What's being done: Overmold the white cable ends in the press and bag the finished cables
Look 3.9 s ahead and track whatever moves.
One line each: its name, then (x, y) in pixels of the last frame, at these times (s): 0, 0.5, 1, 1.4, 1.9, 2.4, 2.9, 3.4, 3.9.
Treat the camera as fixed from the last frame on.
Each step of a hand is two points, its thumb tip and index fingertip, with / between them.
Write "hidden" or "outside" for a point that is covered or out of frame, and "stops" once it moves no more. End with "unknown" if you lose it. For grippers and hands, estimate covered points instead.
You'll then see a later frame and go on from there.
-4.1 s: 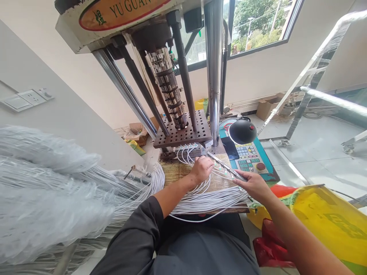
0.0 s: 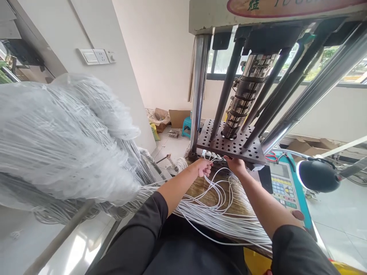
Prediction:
metal cable fixture bar: hidden hidden (249, 185) (249, 185) (254, 191) (251, 188) (255, 192) (261, 192) (257, 187)
metal cable fixture bar: (218, 157) (219, 160) (201, 165) (199, 164) (217, 168) (217, 169) (219, 166) (220, 163) (221, 163)
bunch of white cables: (207, 170) (199, 172) (188, 171) (180, 169) stops
left hand: (213, 162)/(211, 164) (201, 161)/(200, 165) unknown
right hand: (224, 155)/(224, 152) (228, 162)/(227, 160) (213, 168)/(212, 167) (209, 168)/(210, 168) (256, 196)/(254, 183) (257, 205)/(256, 196) (268, 209)/(263, 202) (278, 210)/(270, 201) (266, 198)/(259, 192)

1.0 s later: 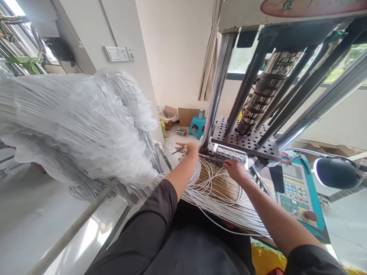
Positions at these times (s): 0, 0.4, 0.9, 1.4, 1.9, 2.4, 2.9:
metal cable fixture bar: (260, 181) (260, 181) (266, 187) (262, 185) (266, 189) (273, 188) (269, 183)
metal cable fixture bar: (213, 159) (212, 158) (230, 162) (230, 163) (232, 161) (234, 157) (236, 157)
bunch of white cables: (199, 165) (191, 163) stops
bunch of white cables: (208, 183) (208, 183) (241, 188) (239, 188) (242, 188) (250, 187) (254, 190)
right hand: (224, 163)/(223, 163) (221, 163)/(221, 164) (268, 192)/(266, 180) (268, 201)/(266, 193) (280, 205)/(274, 199) (290, 206)/(282, 198) (279, 193)/(271, 188)

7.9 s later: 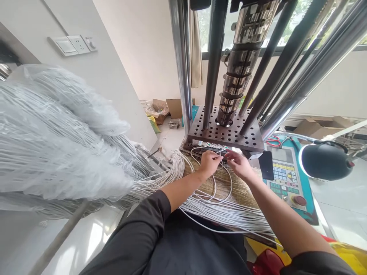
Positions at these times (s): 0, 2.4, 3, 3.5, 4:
left hand: (222, 158)/(221, 158) (221, 145)/(221, 141) (216, 150)/(218, 146) (215, 152)/(218, 151) (209, 152)/(210, 152)

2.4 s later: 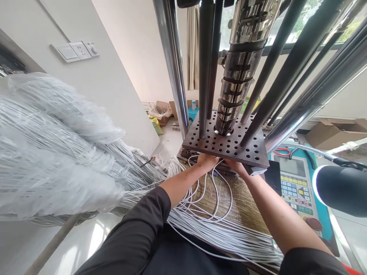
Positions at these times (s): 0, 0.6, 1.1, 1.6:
left hand: (220, 154)/(221, 148) (215, 158)/(218, 154) (214, 161)/(217, 159) (207, 161)/(209, 162)

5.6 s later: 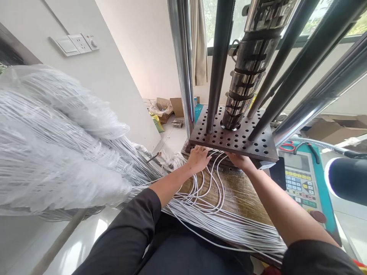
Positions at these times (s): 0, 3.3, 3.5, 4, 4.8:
right hand: (228, 144)/(224, 140) (251, 247)/(264, 235) (250, 247)/(263, 237) (248, 244)/(263, 240) (263, 226)/(258, 215)

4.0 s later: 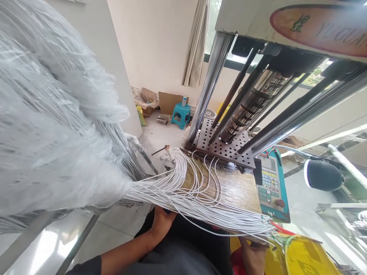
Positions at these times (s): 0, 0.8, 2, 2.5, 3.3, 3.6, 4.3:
bunch of white cables: hidden (233, 212) (260, 212) (271, 205) (269, 211) (292, 234) (276, 263)
left hand: (177, 207)/(171, 194) (235, 210)/(235, 210) (248, 213)/(253, 212) (275, 214)/(266, 210) (273, 210)/(262, 213) (301, 243)/(285, 243) outside
right hand: (241, 230)/(249, 225) (258, 212)/(254, 204) (292, 253)/(292, 245) (300, 256)/(299, 249) (302, 227)/(300, 217) (306, 241)/(304, 229) (260, 199)/(252, 190)

